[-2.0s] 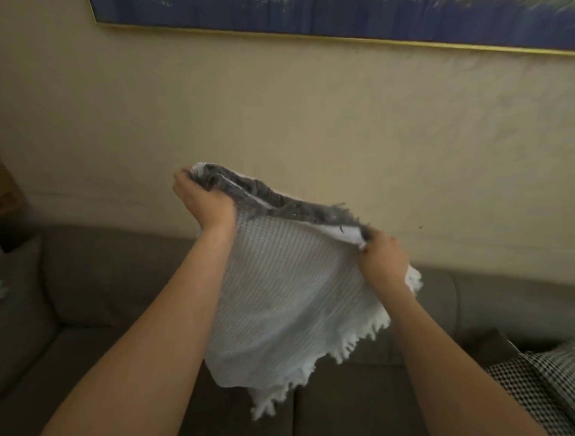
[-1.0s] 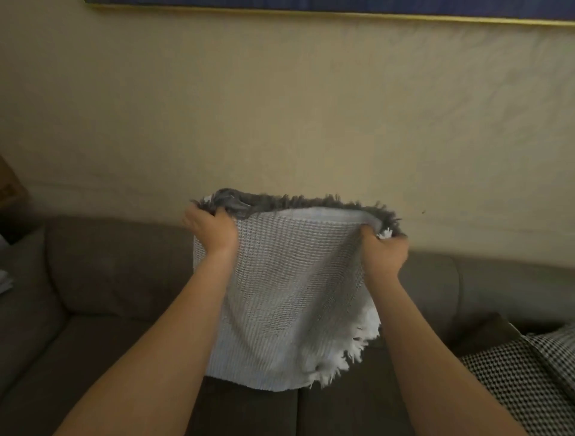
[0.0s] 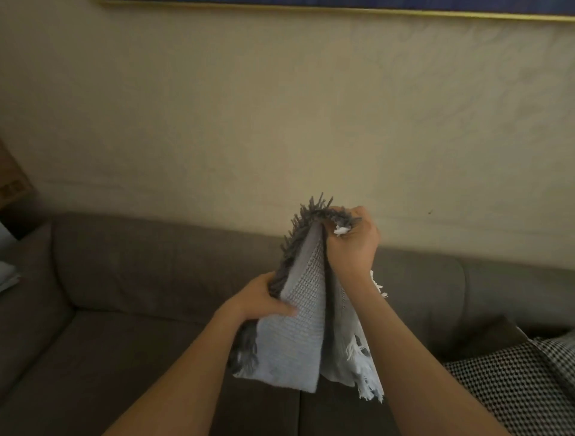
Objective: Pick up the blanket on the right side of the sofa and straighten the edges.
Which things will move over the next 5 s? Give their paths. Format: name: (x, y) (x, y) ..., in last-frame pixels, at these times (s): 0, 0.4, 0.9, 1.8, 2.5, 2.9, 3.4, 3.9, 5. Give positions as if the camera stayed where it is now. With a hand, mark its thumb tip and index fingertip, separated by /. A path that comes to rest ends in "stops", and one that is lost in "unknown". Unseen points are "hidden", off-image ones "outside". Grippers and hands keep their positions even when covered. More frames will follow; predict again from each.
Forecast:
grey fringed woven blanket: (305, 306) (316, 309) (302, 284) (269, 279) (289, 301) (285, 263) (284, 279) (303, 298) (283, 297)
left hand: (299, 313)/(291, 291) (299, 267)/(294, 272) (255, 208)/(270, 196) (231, 196)/(241, 192) (247, 210)/(252, 207) (236, 177)/(243, 166) (248, 183)/(259, 184) (269, 210)/(263, 205) (279, 215)/(279, 216)
right hand: (330, 224)/(328, 215) (339, 224)/(333, 210) (339, 225)/(341, 213) (313, 232)/(329, 238) (341, 245)/(338, 246) (343, 233)/(352, 227) (343, 228)/(343, 223) (324, 215)/(334, 226) (332, 234)/(326, 230)

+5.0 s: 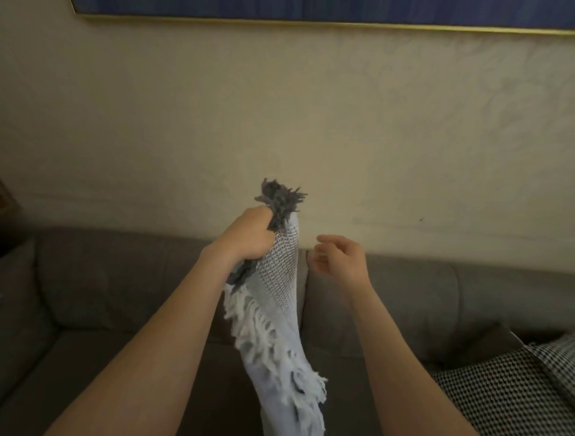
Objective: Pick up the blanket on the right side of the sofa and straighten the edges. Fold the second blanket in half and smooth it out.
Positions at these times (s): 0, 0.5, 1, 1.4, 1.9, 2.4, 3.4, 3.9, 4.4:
grey fringed woven blanket: (274, 315) (277, 281) (284, 300) (305, 297) (301, 303) (272, 268) (307, 321) (286, 322) (295, 291)
left hand: (268, 230)/(268, 231) (277, 200)/(285, 195) (253, 199)/(261, 193) (304, 224)/(297, 204) (306, 189)/(304, 196) (249, 143)/(252, 148) (316, 265)/(303, 228) (255, 241)/(265, 229) (260, 271)/(260, 271)
right hand: (323, 248)/(317, 243) (315, 235)/(312, 225) (298, 219)/(308, 236) (295, 225)/(314, 232) (292, 240)/(302, 235) (301, 285)/(304, 293) (310, 253)/(300, 232) (305, 301)/(326, 311) (335, 247)/(328, 230)

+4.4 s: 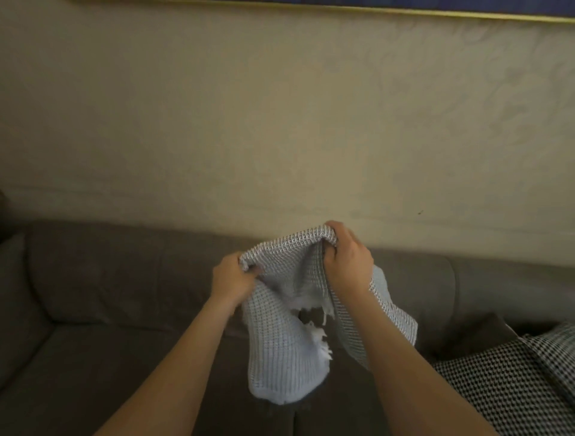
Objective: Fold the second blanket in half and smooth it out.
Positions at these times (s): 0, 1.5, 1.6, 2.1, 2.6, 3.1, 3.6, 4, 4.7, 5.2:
grey fringed woven blanket: (295, 288) (271, 285) (273, 282) (259, 318) (286, 312) (269, 313) (261, 296) (264, 310) (266, 279) (276, 302)
left hand: (258, 267)/(258, 267) (240, 250)/(236, 234) (246, 251)/(241, 235) (205, 251)/(209, 234) (218, 302)/(212, 302) (222, 258)/(233, 233) (220, 242)/(215, 224) (243, 251)/(241, 235) (242, 220)/(252, 209) (200, 256)/(198, 247)
right hand: (336, 242)/(329, 225) (268, 302)/(291, 287) (257, 303)/(285, 291) (311, 314)/(315, 319) (319, 294)/(315, 287) (329, 331)/(331, 332) (325, 333)/(338, 340) (342, 340)/(328, 324) (302, 328)/(309, 309) (327, 290)/(334, 289)

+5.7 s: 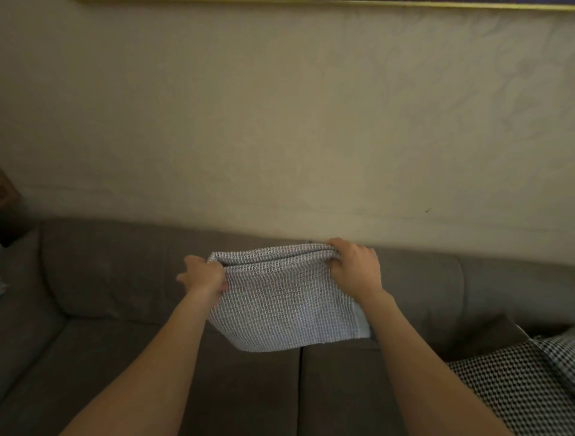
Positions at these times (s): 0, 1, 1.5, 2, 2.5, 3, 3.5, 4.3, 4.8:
grey fringed woven blanket: (286, 298) (282, 294) (269, 310) (277, 294) (268, 312) (277, 307) (277, 295) (289, 292) (297, 299)
left hand: (213, 266)/(205, 263) (259, 268)/(265, 256) (249, 277)/(247, 281) (253, 264)/(255, 251) (257, 275)/(258, 277) (257, 277)/(263, 285) (253, 279)/(262, 273) (252, 271)/(275, 281) (317, 319)/(283, 266)
right hand: (334, 262)/(325, 242) (304, 255)/(293, 231) (310, 278)/(301, 273) (304, 301)/(300, 296) (277, 288)/(279, 281) (282, 286)/(282, 262) (282, 296)/(289, 280) (301, 285)/(298, 281) (323, 255)/(338, 251)

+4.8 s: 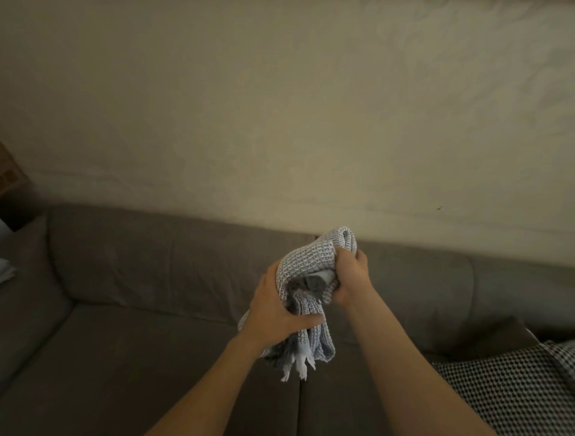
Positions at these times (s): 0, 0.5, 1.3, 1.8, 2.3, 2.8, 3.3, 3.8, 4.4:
grey fringed woven blanket: (304, 297) (294, 295) (285, 298) (295, 310) (291, 303) (290, 295) (282, 282) (268, 270) (286, 291)
left hand: (324, 318)/(290, 261) (290, 275)/(278, 266) (271, 270)/(287, 279) (283, 267)/(294, 280) (274, 266)/(282, 273) (271, 266)/(281, 273) (267, 250)/(267, 263) (242, 238)/(253, 254) (279, 249)/(280, 258)
right hand: (331, 252)/(347, 248) (325, 240)/(319, 246) (316, 281)/(308, 278) (304, 262)/(321, 282) (312, 265)/(318, 267) (304, 257)/(311, 270) (301, 272)/(308, 264) (301, 280)/(317, 295) (287, 273)/(288, 251)

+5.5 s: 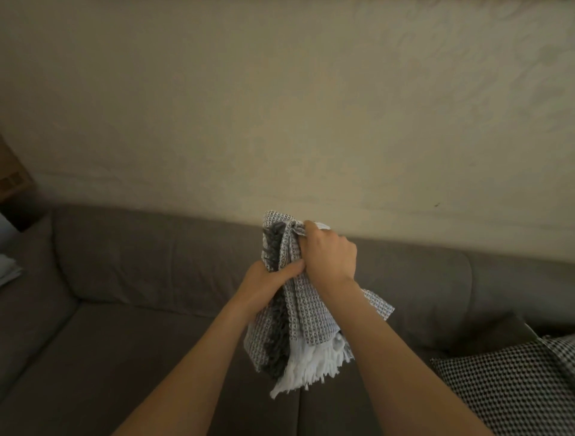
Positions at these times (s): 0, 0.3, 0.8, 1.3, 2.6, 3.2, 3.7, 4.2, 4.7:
grey fringed woven blanket: (301, 304) (298, 302) (279, 285) (281, 279) (277, 308) (158, 332) (69, 309) (44, 288) outside
left hand: (305, 262)/(302, 258) (297, 259)/(293, 258) (256, 236)/(242, 260) (241, 231)/(271, 245) (298, 295)/(279, 256) (178, 311)/(175, 294) (76, 326)/(73, 273) (45, 297)/(33, 278) outside
right hand: (313, 235)/(314, 238) (302, 250)/(306, 252) (322, 270)/(327, 273) (279, 281)/(276, 248) (276, 244)/(279, 217) (184, 311)/(149, 258) (79, 301)/(98, 278) (59, 283)/(72, 257) (23, 245)/(72, 242)

